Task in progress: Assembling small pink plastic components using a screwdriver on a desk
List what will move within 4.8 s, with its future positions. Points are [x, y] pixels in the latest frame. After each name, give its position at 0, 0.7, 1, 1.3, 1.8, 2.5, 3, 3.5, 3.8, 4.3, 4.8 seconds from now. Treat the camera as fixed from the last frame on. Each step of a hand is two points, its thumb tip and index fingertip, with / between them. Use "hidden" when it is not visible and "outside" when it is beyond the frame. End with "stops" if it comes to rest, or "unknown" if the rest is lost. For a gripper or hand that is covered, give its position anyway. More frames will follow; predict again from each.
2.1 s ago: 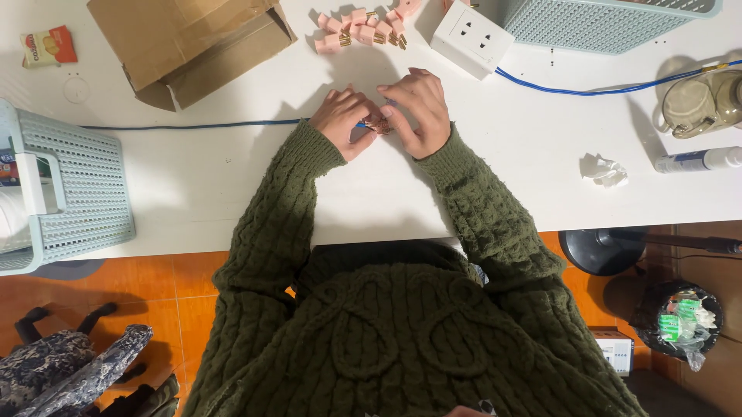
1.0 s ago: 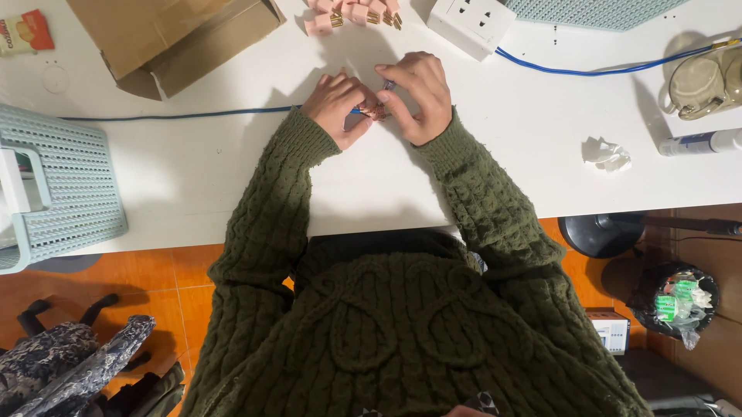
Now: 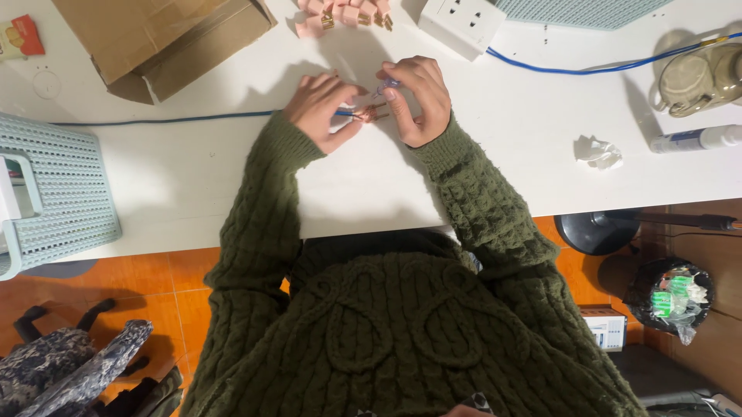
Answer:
small clear-handled screwdriver: [386, 86] [406, 70] [400, 77] [385, 81] [397, 74] [418, 45] [424, 58] [414, 54] stops
open pink plug with brass prongs: [369, 114] [369, 114] [369, 114] [369, 114] [369, 114] [369, 114] [369, 114] [363, 109] [359, 107] [360, 105] [350, 106]
left hand: [361, 121]/[363, 100] [355, 190]/[365, 154] [299, 189]/[301, 170] [252, 205]/[250, 190] [244, 203]/[242, 196] [368, 221]/[364, 228] [346, 114]/[350, 111] [367, 131]/[362, 114] [367, 120]/[359, 114] [367, 120]/[358, 115] [363, 98]/[350, 99]
right hand: [390, 89]/[385, 71] [406, 73]/[402, 52] [399, 78]/[394, 58] [384, 84]/[377, 62] [396, 80]/[389, 59] [421, 48]/[427, 46] [432, 64]/[425, 51] [381, 111]/[385, 102] [376, 116]/[378, 104] [373, 114]/[380, 110] [365, 96]/[367, 92]

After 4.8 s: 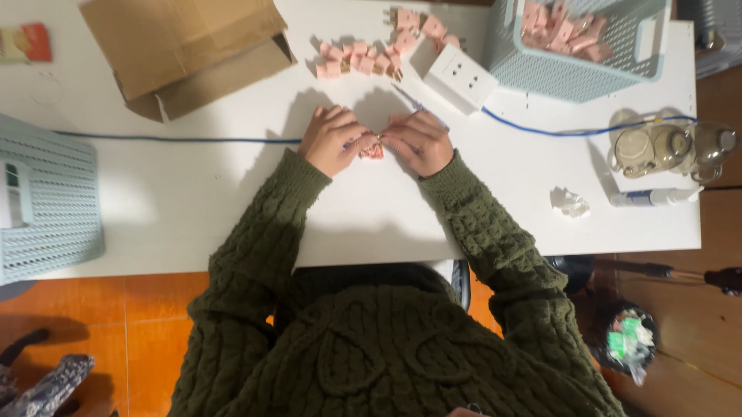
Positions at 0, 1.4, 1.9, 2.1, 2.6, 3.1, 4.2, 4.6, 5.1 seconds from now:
open pink plug with brass prongs: [372, 147] [407, 142] [402, 144] [398, 142] [389, 139] [392, 139] stops
blue cable: [209, 140] [250, 134] [243, 134] [237, 137] [229, 138] stops
left hand: [376, 140]/[362, 139] [371, 140]/[367, 142] [376, 150]/[373, 151] [373, 147]/[370, 148] stops
right hand: [379, 139]/[381, 135] [398, 140]/[394, 135] [387, 149]/[384, 143] [388, 147]/[381, 141] [384, 142]/[383, 137] stops

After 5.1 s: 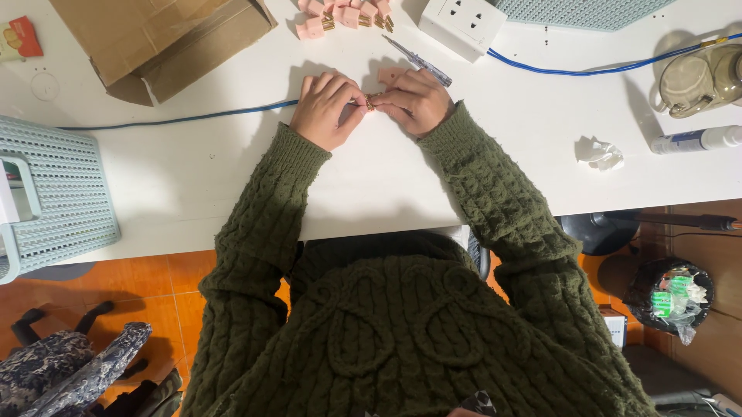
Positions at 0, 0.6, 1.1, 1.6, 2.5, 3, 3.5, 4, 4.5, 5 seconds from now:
small clear-handled screwdriver: [419, 61] [419, 61] [419, 61] [419, 61] [419, 61] [420, 62] [416, 24] [413, 53] [386, 77] [377, 85]
left hand: [361, 106]/[357, 108] [365, 104]/[363, 102] [365, 109]/[363, 102] [368, 111]/[363, 104] [368, 116]/[367, 95] [367, 116]/[368, 97] [363, 105]/[366, 97] [358, 103]/[366, 96] [358, 104]/[366, 98] [358, 103]/[361, 101]
right hand: [375, 107]/[371, 100] [373, 106]/[372, 101] [373, 105]/[377, 103] [372, 108]/[376, 105] [377, 104]/[380, 100] [421, 66]/[429, 60] [412, 29]/[423, 21] [407, 52]/[418, 45] [387, 78]/[385, 49] [377, 89]/[376, 66]

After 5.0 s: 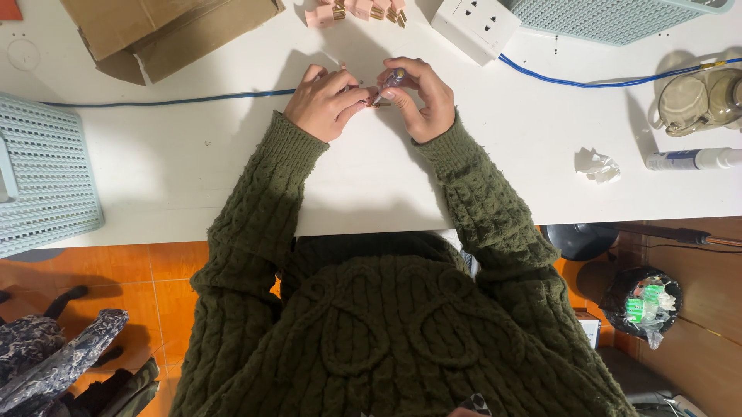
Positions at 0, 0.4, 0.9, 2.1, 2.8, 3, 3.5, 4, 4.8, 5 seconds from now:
small clear-handled screwdriver: [388, 83] [386, 85] [378, 89] [381, 96] [381, 96] [381, 98] [385, 90] stops
left hand: [364, 99]/[368, 97] [362, 99]/[368, 95] [368, 107]/[358, 102] stops
right hand: [388, 88]/[389, 64] [378, 94]/[388, 65] [380, 92]/[374, 73] [382, 98]/[373, 74] [378, 98]/[373, 75] [386, 98]/[375, 77] [387, 95]/[382, 73] [388, 98]/[380, 78] [388, 96]/[375, 72] [382, 96]/[378, 72]

